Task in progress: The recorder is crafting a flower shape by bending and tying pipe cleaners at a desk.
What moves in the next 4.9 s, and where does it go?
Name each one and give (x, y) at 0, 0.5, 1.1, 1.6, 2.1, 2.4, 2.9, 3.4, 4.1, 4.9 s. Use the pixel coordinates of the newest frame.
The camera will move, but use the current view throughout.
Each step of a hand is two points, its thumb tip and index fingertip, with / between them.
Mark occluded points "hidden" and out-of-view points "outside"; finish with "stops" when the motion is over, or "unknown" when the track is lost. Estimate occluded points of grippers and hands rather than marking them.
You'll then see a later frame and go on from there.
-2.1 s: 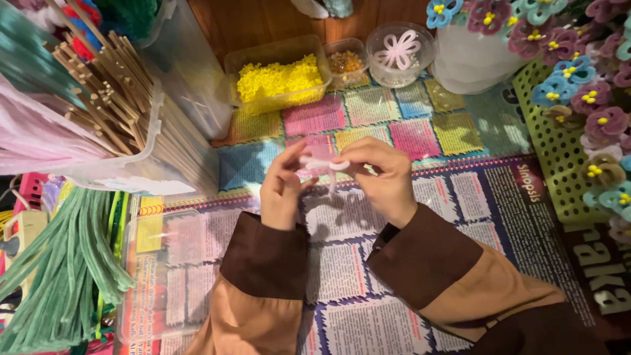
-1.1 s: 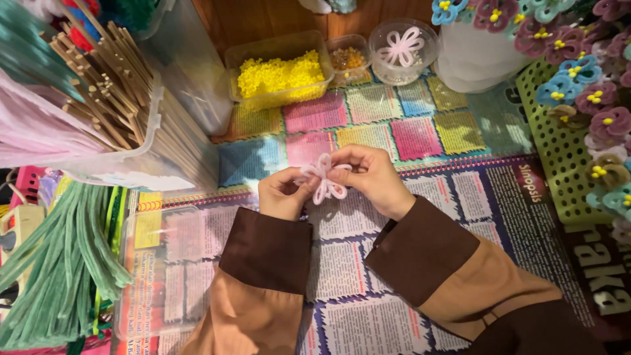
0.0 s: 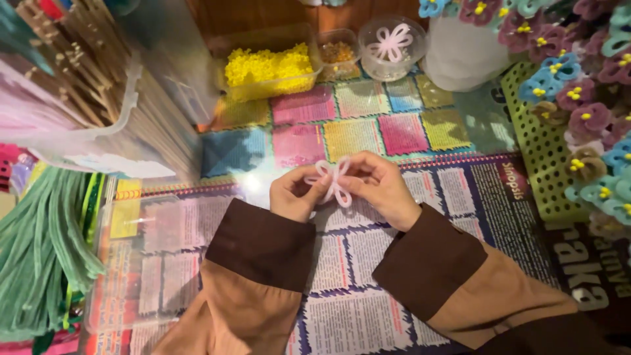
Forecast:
pale pink pipe cleaner flower: (334, 180) (335, 178) (330, 175) (331, 179) (335, 180) (334, 180) (335, 175) (336, 181) (339, 198) (349, 206)
left hand: (326, 180)/(326, 172) (328, 179)/(324, 158) (322, 177)/(320, 171) (323, 179)/(315, 183) (324, 181)/(321, 180) (317, 176)/(316, 167) (329, 183)/(322, 169) (332, 185)/(329, 184) (341, 199)/(338, 188) (346, 203)/(343, 202)
right hand: (345, 180)/(341, 170) (343, 167)/(340, 164) (337, 179)/(338, 162) (339, 173)/(338, 159) (345, 175)/(344, 175) (336, 189)/(336, 149) (348, 169)/(349, 155) (344, 176)/(347, 163) (342, 187)/(336, 172) (350, 179)/(337, 181)

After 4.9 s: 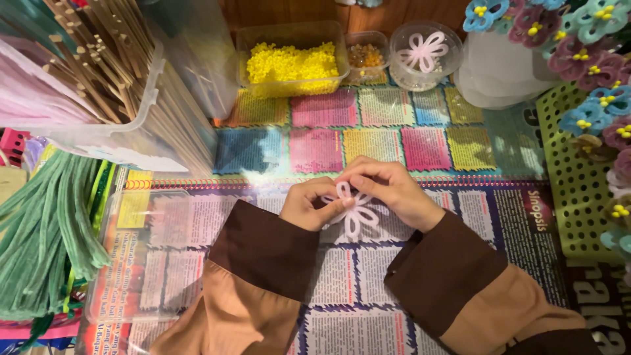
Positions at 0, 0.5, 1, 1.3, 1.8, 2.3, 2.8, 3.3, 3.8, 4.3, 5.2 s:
pale pink pipe cleaner flower: (351, 208) (354, 229) (350, 208) (344, 190) (337, 179) (343, 182) (340, 180) (333, 189) (337, 185) (340, 181) (320, 175)
left hand: (348, 204)/(345, 203) (353, 225)/(349, 227) (345, 209)/(347, 200) (336, 192)/(336, 186) (330, 184)/(327, 171) (336, 189)/(336, 173) (329, 183)/(328, 175) (331, 184)/(331, 181) (321, 179)/(327, 177) (335, 189)/(322, 149) (315, 176)/(309, 181)
right hand: (354, 181)/(341, 181) (356, 209)/(351, 206) (359, 181)/(347, 181) (357, 174)/(350, 174) (358, 174)/(349, 166) (356, 170)/(351, 166) (357, 174)/(358, 163) (349, 184)/(343, 176) (354, 176)/(351, 168) (349, 179)/(343, 168) (361, 178)/(362, 208)

